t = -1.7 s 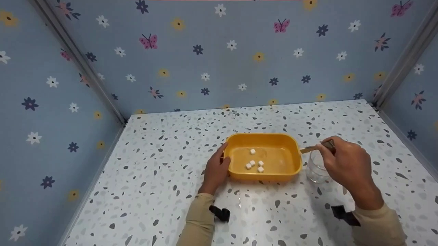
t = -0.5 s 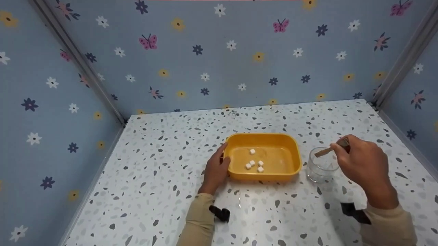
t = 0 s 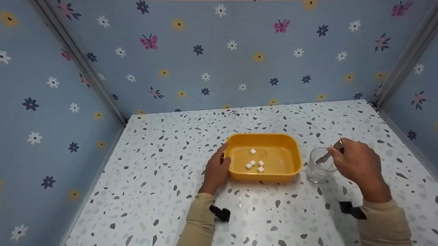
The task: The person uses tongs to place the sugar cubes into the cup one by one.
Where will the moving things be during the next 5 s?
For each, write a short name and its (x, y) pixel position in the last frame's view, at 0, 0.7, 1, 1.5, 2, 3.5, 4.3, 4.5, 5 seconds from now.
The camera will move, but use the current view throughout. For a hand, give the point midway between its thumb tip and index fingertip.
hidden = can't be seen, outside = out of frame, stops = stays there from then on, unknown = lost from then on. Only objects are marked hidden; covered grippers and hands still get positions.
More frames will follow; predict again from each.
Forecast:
metal tongs: (330, 152) (330, 154) (330, 154) (329, 153) (329, 152) (314, 143) (295, 150) (290, 152) (282, 156)
right hand: (328, 148) (328, 150) (328, 150) (327, 150) (329, 147) (316, 140) (293, 146) (288, 149) (280, 153)

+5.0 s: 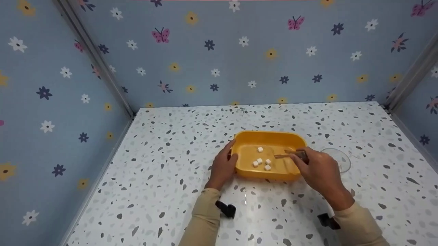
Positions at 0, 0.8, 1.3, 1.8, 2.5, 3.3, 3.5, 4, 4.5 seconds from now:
metal tongs: (291, 155) (283, 160) (280, 162) (278, 163) (277, 162) (278, 162) (279, 161) (285, 159) (291, 156)
pair of white sugar cubes: (268, 165) (268, 165) (268, 165) (268, 165) (266, 165) (265, 162) (266, 162) (271, 160) (276, 158)
right hand: (288, 152) (280, 156) (277, 158) (275, 159) (275, 159) (275, 159) (276, 158) (283, 156) (292, 154)

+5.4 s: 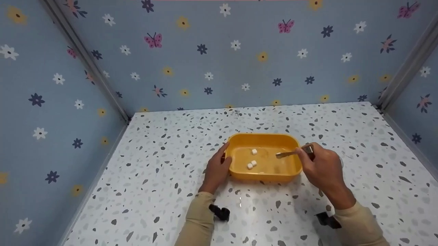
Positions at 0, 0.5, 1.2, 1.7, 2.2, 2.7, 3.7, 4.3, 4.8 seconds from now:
metal tongs: (294, 152) (308, 149) (325, 146) (338, 146) (337, 149) (334, 153) (332, 153) (335, 151) (330, 143)
pair of white sugar cubes: (278, 155) (291, 153) (307, 151) (318, 152) (319, 156) (319, 162) (317, 164) hidden hidden
right hand: (295, 148) (309, 145) (326, 142) (340, 142) (342, 146) (337, 148) (334, 148) (341, 146) (335, 142)

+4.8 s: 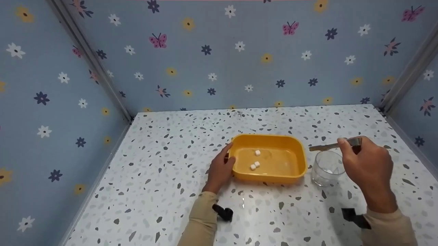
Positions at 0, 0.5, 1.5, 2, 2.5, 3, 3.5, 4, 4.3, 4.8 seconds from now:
metal tongs: (334, 145) (320, 147) (293, 153) (279, 159) (273, 163) (271, 165) (271, 166) (272, 165) (274, 165) (279, 162)
white sugar cube: (257, 163) (257, 163) (257, 163) (257, 163) (257, 163) (257, 163) (257, 164) (258, 164) (261, 163) (266, 161)
right hand: (340, 143) (322, 143) (294, 151) (279, 157) (271, 161) (267, 163) (266, 164) (267, 164) (269, 163) (275, 160)

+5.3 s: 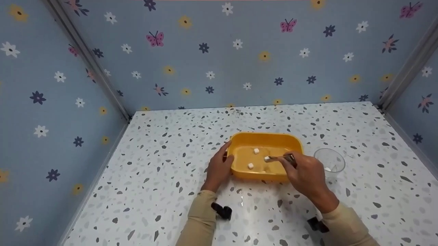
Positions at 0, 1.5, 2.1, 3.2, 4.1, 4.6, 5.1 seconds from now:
metal tongs: (280, 159) (290, 154) (295, 152) (307, 148) (324, 144) (334, 143) (343, 146)
white sugar cube: (267, 159) (274, 156) (278, 154) (290, 151) (304, 148) (313, 147) (322, 152)
right hand: (278, 156) (292, 150) (296, 148) (308, 143) (326, 140) (337, 138) (346, 141)

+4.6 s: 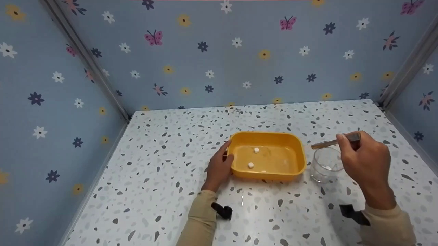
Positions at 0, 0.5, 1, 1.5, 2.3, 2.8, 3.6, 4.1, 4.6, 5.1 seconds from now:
metal tongs: (335, 142) (343, 145) (339, 149) (335, 152) (337, 149) (337, 144) (314, 146) (301, 147) (289, 152) (280, 155)
white sugar cube: (313, 146) (322, 151) (322, 159) (320, 163) hidden hidden hidden hidden hidden hidden
right hand: (338, 137) (347, 140) (344, 144) (338, 145) (341, 144) (342, 141) (316, 143) (301, 143) (290, 150) (279, 154)

